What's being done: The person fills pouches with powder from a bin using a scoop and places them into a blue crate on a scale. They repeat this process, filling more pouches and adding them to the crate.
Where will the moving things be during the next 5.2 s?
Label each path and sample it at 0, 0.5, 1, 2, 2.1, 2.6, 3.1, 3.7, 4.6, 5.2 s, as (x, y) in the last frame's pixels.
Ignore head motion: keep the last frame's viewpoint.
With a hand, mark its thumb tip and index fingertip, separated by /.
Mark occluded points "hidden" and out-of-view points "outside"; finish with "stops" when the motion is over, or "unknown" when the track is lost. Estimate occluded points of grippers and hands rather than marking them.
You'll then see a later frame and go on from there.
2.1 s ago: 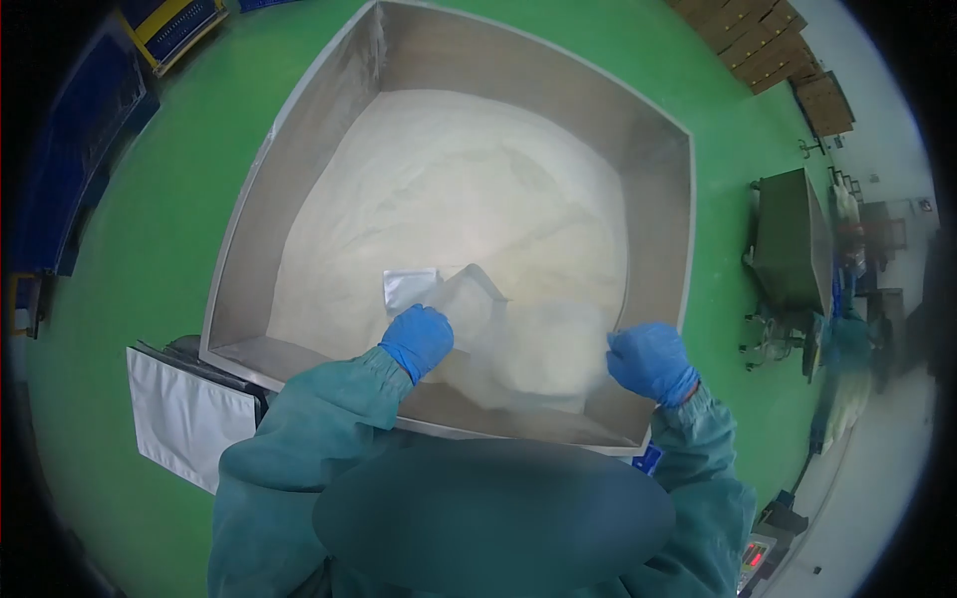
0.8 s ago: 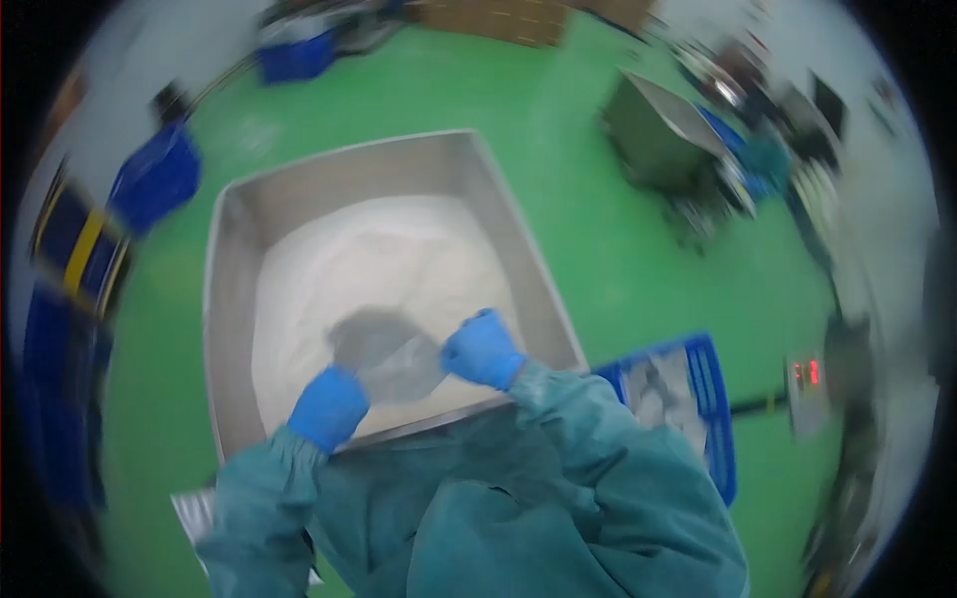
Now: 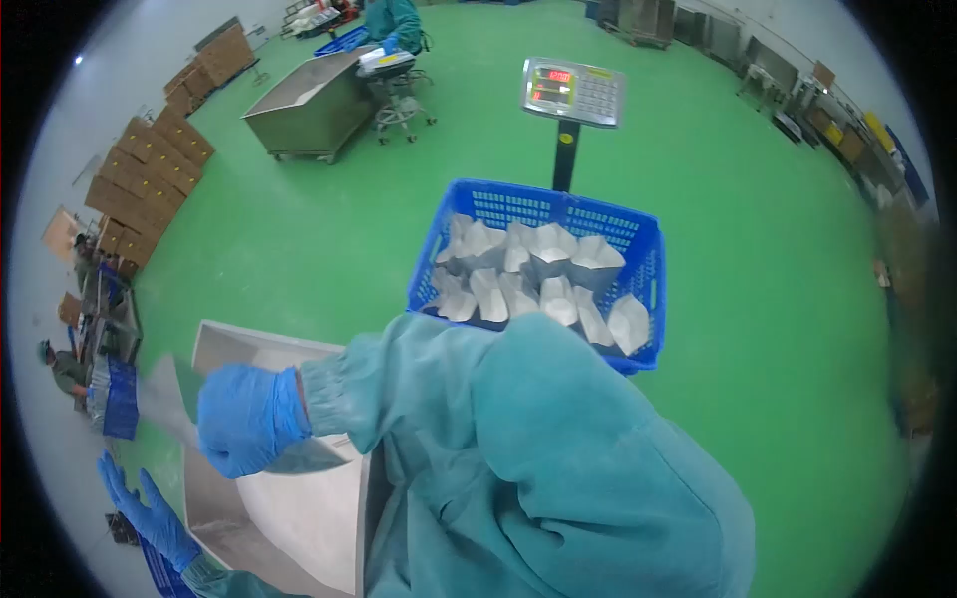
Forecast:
silver foil pouch: (179, 407) (635, 198) (623, 268) (627, 265) (628, 266) (623, 275) (619, 267) (619, 272) (599, 261) (579, 243)
bunch of filled foil pouches: (526, 280) (526, 280) (526, 280) (526, 280) (526, 280) (526, 280) (521, 285) (525, 303) (525, 297) (517, 278)
left hand: (143, 474)/(116, 455) (298, 559)/(280, 546) (325, 560)/(313, 549) (348, 429)/(335, 407) (358, 390)/(348, 368) (438, 292)/(410, 269) (432, 298)/(405, 268) (434, 292)/(407, 271) (430, 285)/(405, 271) (429, 334)/(392, 310)
right hand: (231, 451)/(236, 440) (631, 150)/(644, 158) (621, 295)/(625, 300) (639, 235)/(638, 232) (633, 238)/(632, 238) (618, 241)/(612, 257) (629, 242)/(614, 251) (611, 274)/(605, 280) (566, 282)/(561, 292) (575, 261)/(567, 262)

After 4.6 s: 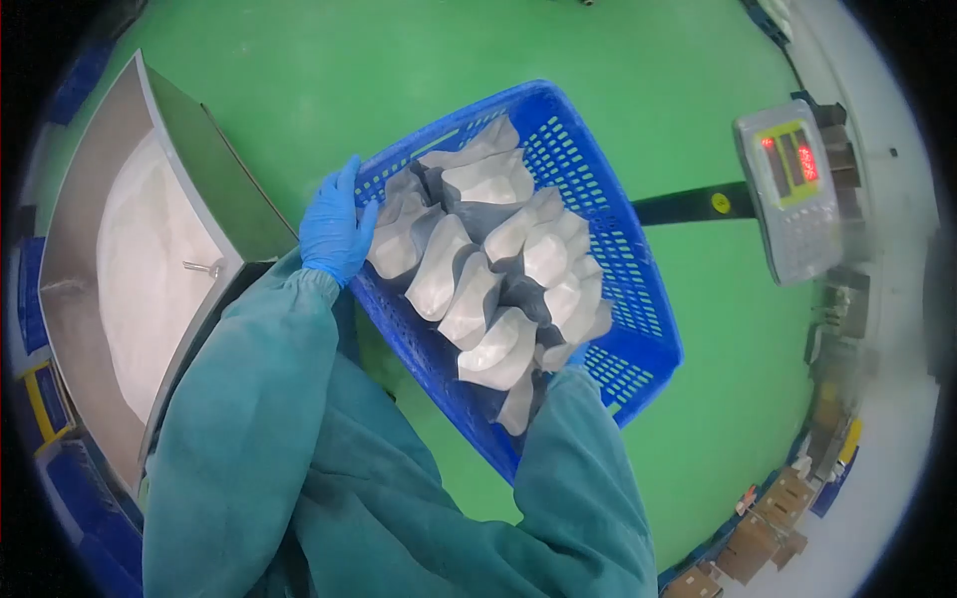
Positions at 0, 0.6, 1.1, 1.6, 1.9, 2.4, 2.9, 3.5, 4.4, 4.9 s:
silver foil pouch: (594, 318) (602, 330) (587, 346) stops
left hand: (372, 205)/(354, 158) (277, 363)/(233, 290) (74, 429)/(76, 390) (141, 410)/(142, 400) (139, 405)/(139, 398) (135, 405)/(138, 402) (139, 405)/(148, 411) (142, 403)/(152, 406) (143, 409)/(153, 409) (139, 454)/(145, 447)
right hand: (544, 298)/(529, 298) (574, 362)/(565, 346) (102, 436)/(77, 399) (187, 331)/(204, 311) (202, 251)/(196, 218) (201, 332)/(203, 326) (106, 250)/(110, 265) (642, 310)/(634, 312) (631, 321)/(626, 319) (122, 242)/(129, 240)

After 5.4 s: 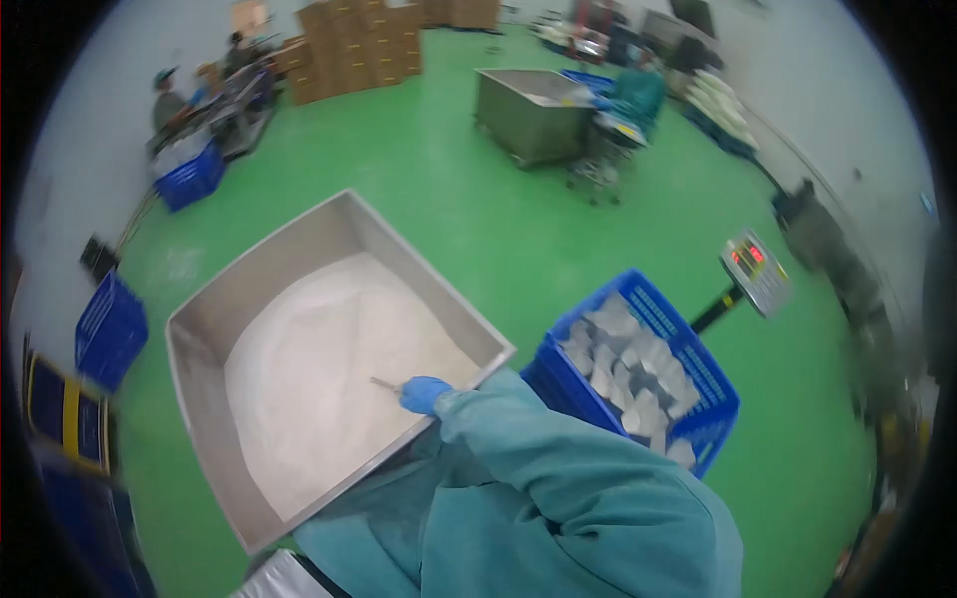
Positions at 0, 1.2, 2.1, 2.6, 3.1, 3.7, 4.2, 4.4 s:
metal scoop: (389, 386) (389, 386) (389, 386) (374, 378) (396, 361) (388, 412) (336, 394) (294, 402)
silver foil pouch: hidden (218, 535) (237, 451) (275, 434) (263, 430) (277, 419) (287, 445) (284, 444)
left hand: (341, 597)/outside (301, 550)/(290, 551) (238, 489)/(239, 486) (286, 462)/(286, 462) (268, 464)/(268, 462) (288, 447)/(288, 443) (327, 451)/(324, 452) (308, 443)/(306, 442)
right hand: (405, 401)/(407, 394) (320, 506)/(300, 460) (307, 368)/(298, 355) (391, 386)/(377, 383) (395, 341)/(391, 336) (394, 403)/(396, 404) (352, 355)/(363, 352) (305, 368)/(308, 364)

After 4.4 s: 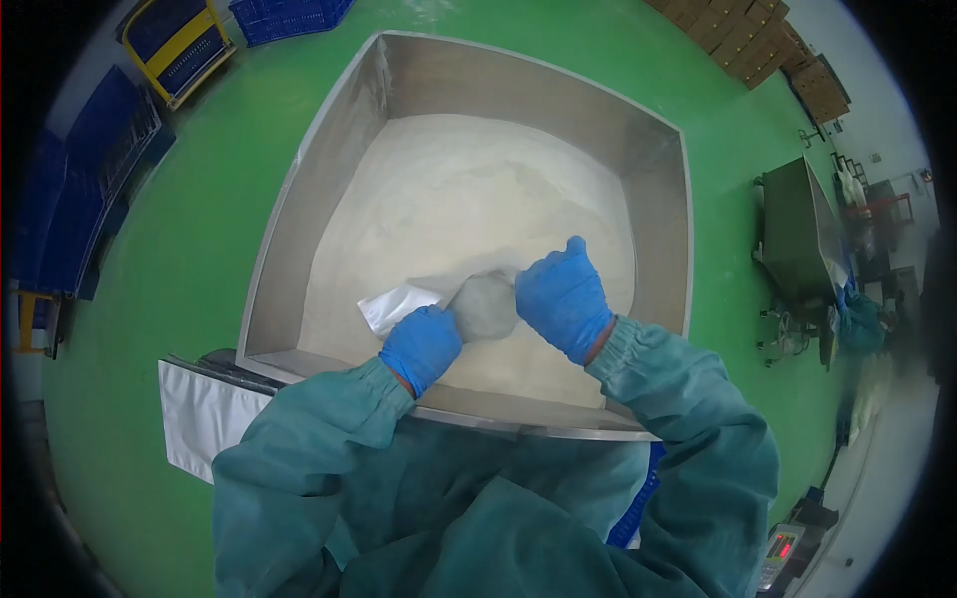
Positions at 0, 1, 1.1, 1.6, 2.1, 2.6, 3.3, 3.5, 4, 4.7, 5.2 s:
metal scoop: (486, 303) (522, 363) (534, 340) (535, 241) (552, 301) (563, 347) (530, 324) stops
silver foil pouch: (407, 308) (433, 294) (427, 295) (426, 305) (425, 289) (424, 304) (425, 316) (444, 292) (556, 461) outside outside
left hand: (438, 337)/(435, 332) (417, 319)/(416, 316) (417, 322)/(415, 319) (414, 328)/(410, 324) (415, 320)/(418, 297) (423, 328)/(421, 320) (423, 333)/(421, 328) (423, 290)/(428, 279) (454, 428)/(457, 418) (811, 509)/(861, 494) (421, 352)/(436, 316)
right hand: (541, 286)/(545, 284) (561, 347)/(562, 347) (581, 328)/(584, 326) (572, 247)/(559, 226) (517, 341)/(517, 342) (589, 325)/(601, 326) (492, 305)/(517, 304) (510, 274)/(516, 288) (574, 423)/(576, 423) outside/(748, 587) outside

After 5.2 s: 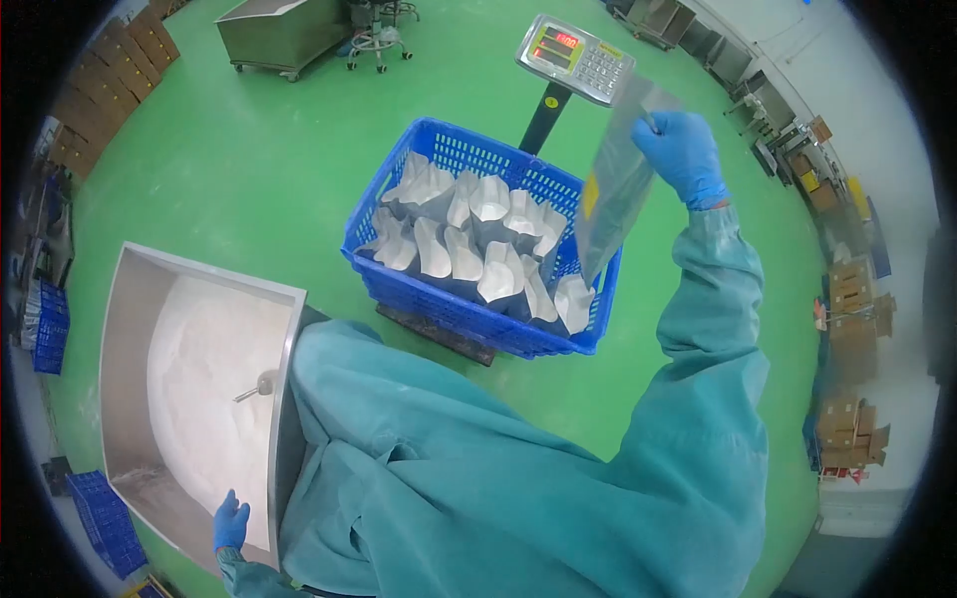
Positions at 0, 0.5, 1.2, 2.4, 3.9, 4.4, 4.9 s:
silver foil pouch: (615, 182) (584, 242) stops
left hand: (243, 508)/(228, 490) (262, 502)/(256, 494) (281, 471)/(280, 479) (287, 510)/(284, 507) (284, 496)/(279, 503) stops
right hand: (638, 127)/(648, 138) (575, 261)/(579, 268) (382, 317)/(391, 317) (271, 409)/(280, 394) (301, 245)/(301, 250) (573, 234)/(578, 236) (554, 217)/(557, 211)

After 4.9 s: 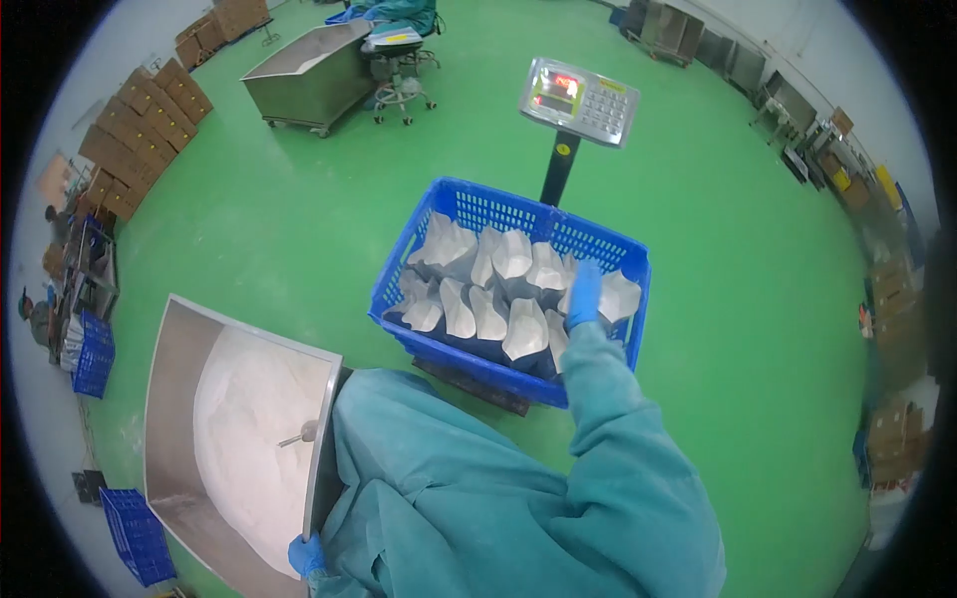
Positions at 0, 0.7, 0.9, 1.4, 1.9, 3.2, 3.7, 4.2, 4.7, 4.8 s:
metal scoop: (304, 434) (304, 434) (304, 434) (304, 434) (304, 434) hidden hidden (269, 424) (313, 463) (296, 462)
silver foil pouch: hidden hidden hidden outside outside (211, 559) (236, 550) (232, 539) (253, 538) (261, 536)
left hand: (312, 532)/(309, 541) (315, 566)/(297, 561) outside outside outside (246, 570)/(217, 563) (252, 574)/(253, 577) (244, 561)/(238, 556) (261, 528)/(258, 526) (270, 520)/(270, 521)
right hand: (573, 271)/(576, 263) (295, 464)/(306, 453) (299, 462)/(315, 450) (302, 462)/(310, 451) (299, 464)/(306, 452) (209, 520)/(208, 523) (291, 467)/(278, 475) (258, 406)/(259, 407) (304, 451)/(307, 447) (282, 446)/(285, 441)

